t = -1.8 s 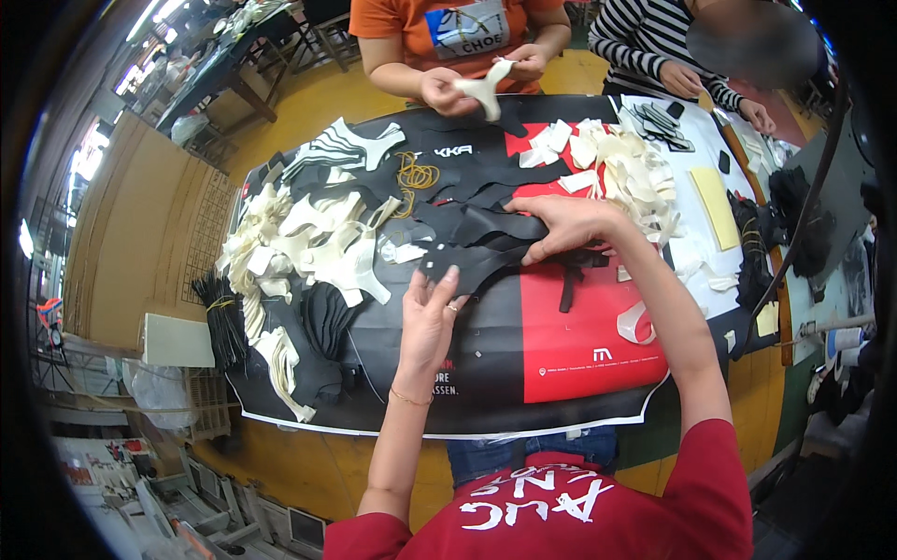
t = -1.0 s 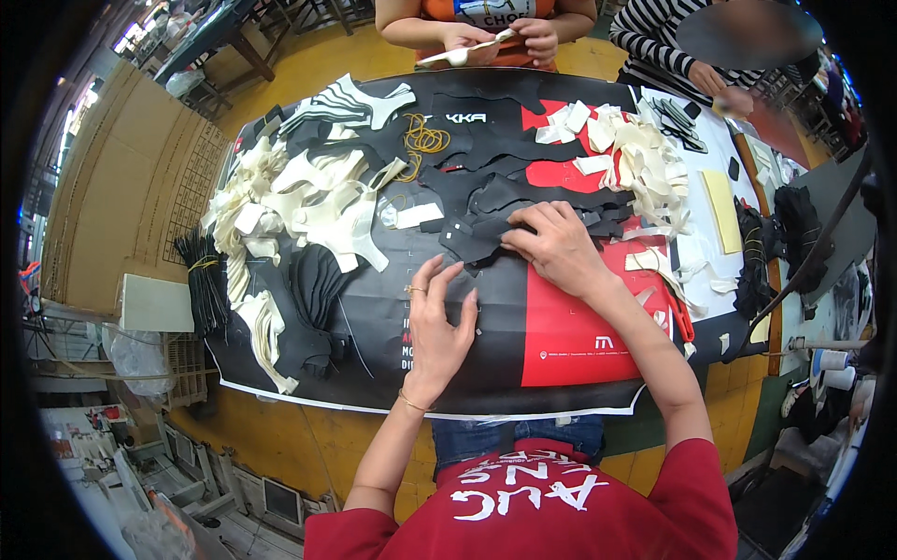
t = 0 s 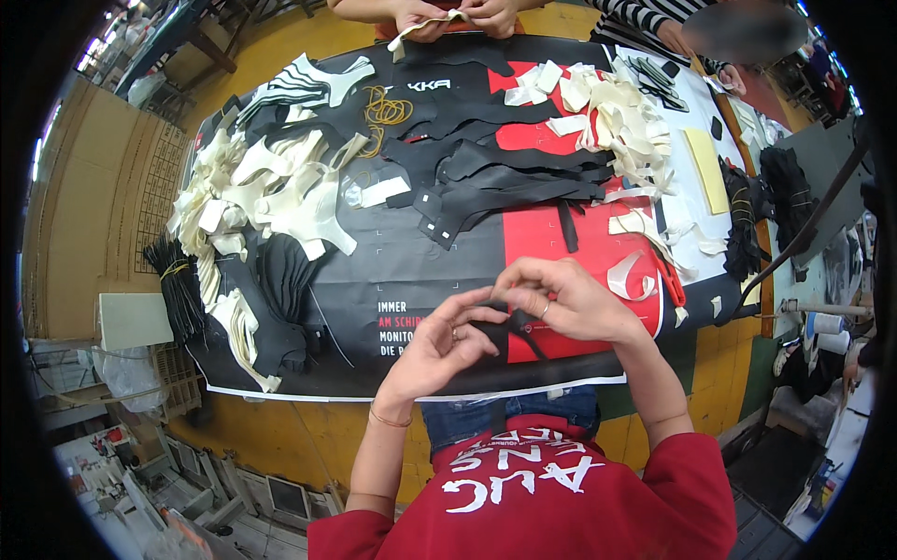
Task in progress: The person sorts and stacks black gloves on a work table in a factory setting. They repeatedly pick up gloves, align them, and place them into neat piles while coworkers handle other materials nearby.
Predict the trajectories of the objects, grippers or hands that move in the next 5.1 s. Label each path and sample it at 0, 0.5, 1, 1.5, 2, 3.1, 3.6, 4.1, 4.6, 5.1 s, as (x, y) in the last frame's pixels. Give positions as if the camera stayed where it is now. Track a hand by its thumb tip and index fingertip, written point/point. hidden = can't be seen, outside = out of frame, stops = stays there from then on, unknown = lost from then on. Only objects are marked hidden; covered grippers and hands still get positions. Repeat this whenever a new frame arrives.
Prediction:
white fabric piece: (624, 276) (624, 276) (624, 276) (624, 276) hidden (629, 272) (554, 306) (595, 301) (625, 273) (625, 273)
curved black fabric piece: (507, 319) (535, 291) (507, 284) stops
left hand: (484, 334)/(488, 288) (531, 330)/(529, 297) (516, 325)/(515, 296) (506, 318)/(506, 288) (479, 318)/(481, 279) (486, 356)/(474, 307) (527, 309)/(541, 317) (536, 318)/(538, 301) (503, 249)/(497, 189) (463, 234)/(473, 207)
right hand: (509, 295)/(504, 293) (526, 189)/(488, 159) (529, 170)/(502, 152) (522, 174)/(487, 138) (523, 236)/(530, 212) (622, 304)/(633, 285) (604, 332)/(588, 323) (655, 306)/(655, 287) (534, 232)/(546, 227) (550, 192)/(530, 162)

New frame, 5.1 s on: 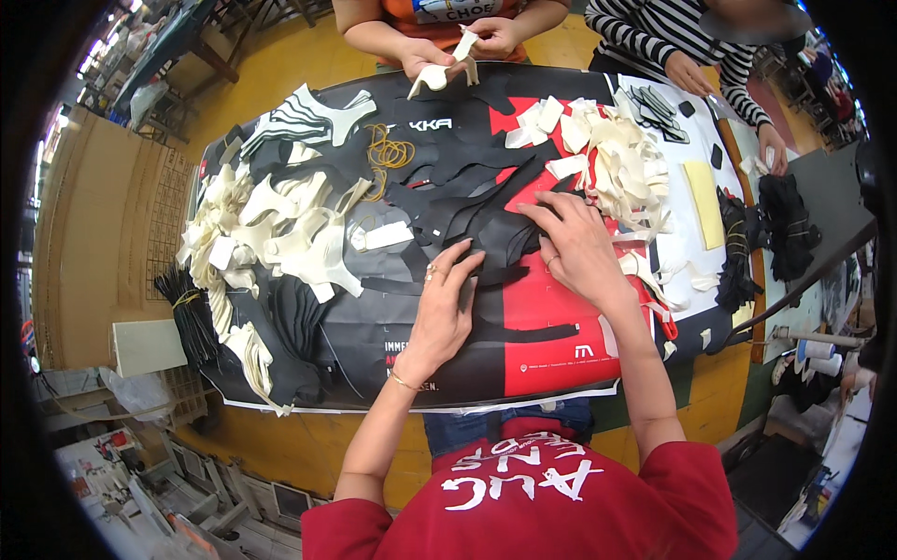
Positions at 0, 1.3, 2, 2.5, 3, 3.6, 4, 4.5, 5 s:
bunch of black fabric pieces: (462, 263) (345, 321) (330, 329) (339, 332) (398, 335) (425, 329) (443, 319) (429, 322) (394, 338)
curved black fabric piece: (498, 333) (498, 333) (498, 333) (464, 338) (472, 360) (422, 331) hidden hidden hidden
curved black fabric piece: hidden (415, 279) (483, 319) (540, 288) (540, 288) (540, 288) (540, 288) (548, 297) (464, 364)
left hand: (464, 278)/(473, 253) (284, 313)/(337, 277) (283, 315)/(320, 280) (275, 341)/(333, 293) (318, 399)/(400, 282) (401, 311)/(411, 288) (449, 311)/(451, 280) (428, 309)/(434, 280) (385, 322)/(398, 295)
right hand: (547, 237)/(529, 209) (435, 295)/(441, 275) (517, 341)/(519, 320) (484, 342)/(493, 314) (501, 344)/(513, 321) (527, 243)/(515, 212) (522, 231)/(505, 211) (579, 279)/(571, 266) (502, 308)/(499, 284)

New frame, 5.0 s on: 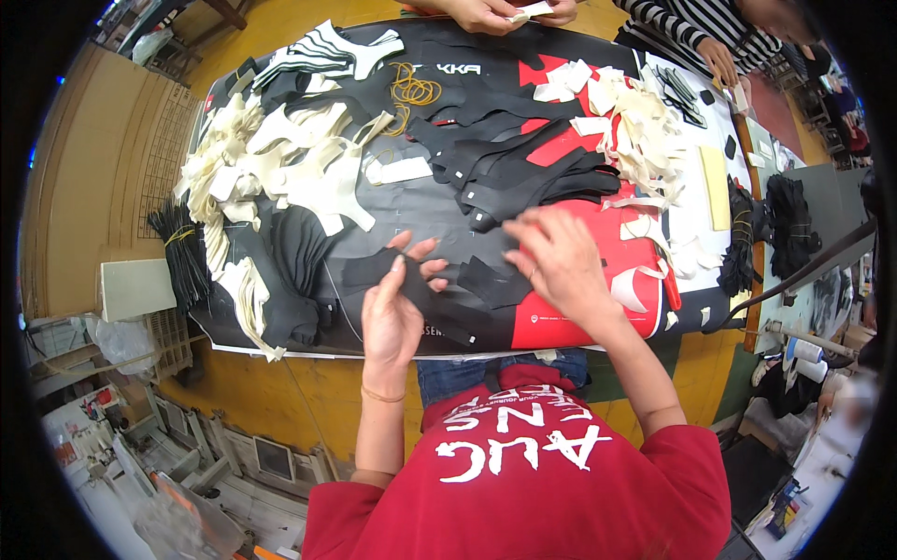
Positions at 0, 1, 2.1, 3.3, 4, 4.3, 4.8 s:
bunch of black fabric pieces: (404, 277) (471, 261) (354, 315) (463, 262) (486, 201) (498, 196) (496, 199)
curved black fabric piece: hidden hidden hidden hidden (532, 193) (528, 178) (583, 198)
left hand: (397, 258)/(410, 233) (498, 246)/(497, 228) (332, 303)/(349, 273) (456, 243)/(487, 224) (488, 175)/(504, 161) (496, 165)/(508, 157) (446, 170)/(511, 150)
right hand: (517, 256)/(516, 230) (530, 197)/(528, 188) (426, 200)/(440, 163) (528, 182)/(537, 153) (531, 180)/(535, 161) (539, 183)/(538, 161) (623, 211)/(623, 197)

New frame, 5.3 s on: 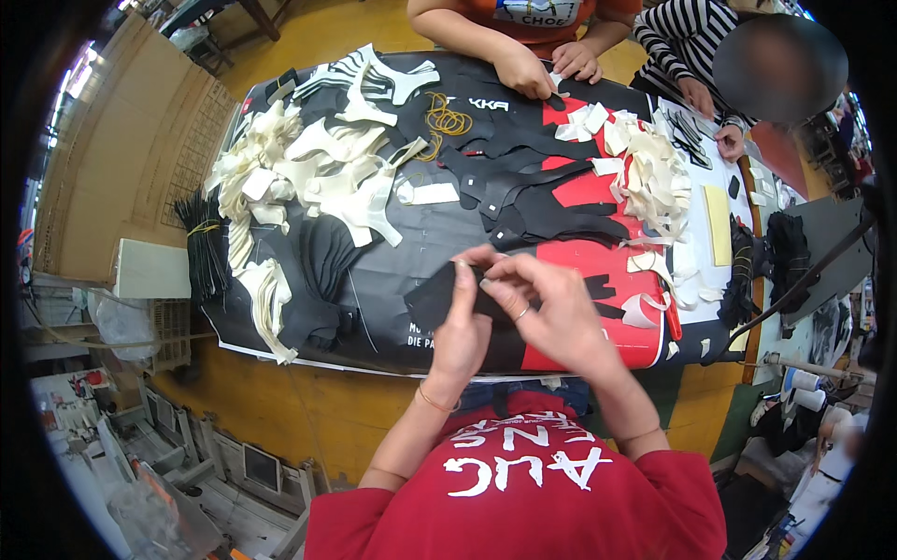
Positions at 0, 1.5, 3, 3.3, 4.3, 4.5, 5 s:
bunch of black fabric pieces: (451, 291) (503, 238) (499, 275) (493, 238) (438, 286) (420, 297) (479, 250)
curved black fabric piece: hidden (492, 184) (485, 186) (487, 187) (450, 292) hidden hidden
left hand: (460, 268)/(483, 241) (508, 213)/(502, 195) (517, 267)/(527, 250) (516, 232)/(515, 214) (429, 303)/(459, 237) (432, 277)/(454, 259) (492, 226)/(498, 210)
right hand: (501, 284)/(506, 264) (523, 189)/(517, 182) (515, 207)/(502, 182) (509, 204)/(495, 171) (485, 285)/(478, 279) (491, 281)/(499, 250) (555, 216)/(559, 209)

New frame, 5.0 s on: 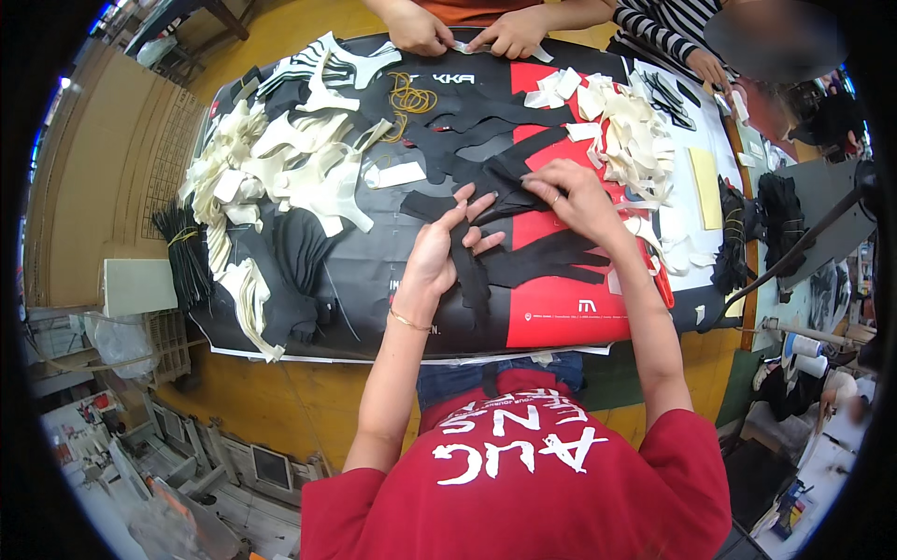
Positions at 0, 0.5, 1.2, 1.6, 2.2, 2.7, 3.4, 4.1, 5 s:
bunch of black fabric pieces: (454, 228) (422, 224) (362, 279) (467, 229) (459, 227) (352, 295) (436, 275) (365, 291) (401, 269)
curved black fabric piece: (516, 189) (680, 121) (477, 283) (517, 281) (517, 281) hidden hidden hidden hidden
curved black fabric piece: hidden hidden (501, 191) (498, 186) (583, 126) (493, 292) stops
left hand: (464, 202)/(472, 186) (427, 200)/(443, 175) (372, 261)/(393, 234) (479, 215)/(492, 200) (468, 205)/(484, 190) (303, 270)/(349, 241) (456, 265)/(483, 255) (378, 275)/(401, 260) (423, 253)/(438, 235)
right hand: (531, 186)/(535, 179) (692, 150)/(682, 145) (497, 286)/(501, 260) (525, 200)/(510, 178) (591, 135)/(587, 131) (519, 219)/(523, 180) (557, 152)/(559, 159) (514, 213)/(524, 178) (536, 152)/(542, 142)

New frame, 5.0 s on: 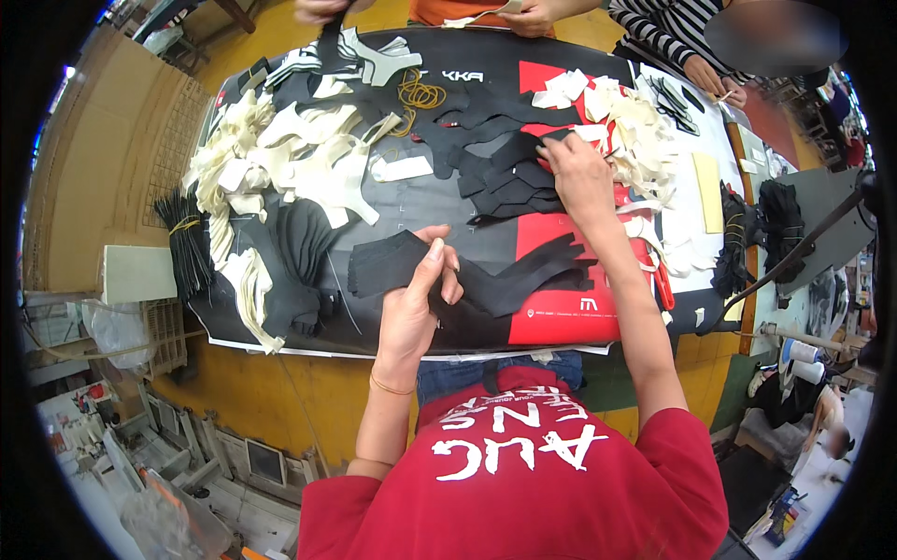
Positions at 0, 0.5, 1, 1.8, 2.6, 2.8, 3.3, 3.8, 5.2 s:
bunch of black fabric pieces: (406, 262) (419, 264) (315, 331) (464, 321) (492, 246) (541, 225) (439, 196) (318, 302) (377, 257)
curved black fabric piece: (521, 151) (462, 211) (315, 331) hidden hidden hidden hidden hidden hidden
curved black fabric piece: hidden hidden hidden (553, 141) (642, 165) (634, 150) (651, 153) (496, 267) (487, 300)
left hand: (430, 246)/(444, 229) (439, 271)/(461, 218) (327, 304)/(362, 301) (484, 313)/(479, 284) (537, 244)/(522, 218) (577, 239)/(544, 185) (456, 180)/(431, 147) (316, 268)/(352, 252) (426, 243)/(419, 210)
right hand: (543, 151)/(548, 141) (507, 223)/(499, 204) (538, 182)/(552, 156) (557, 160)/(560, 156) (653, 151)/(636, 139) (632, 145)/(615, 136) (640, 167)/(631, 167) (519, 245)/(528, 229) (510, 141)/(517, 126)

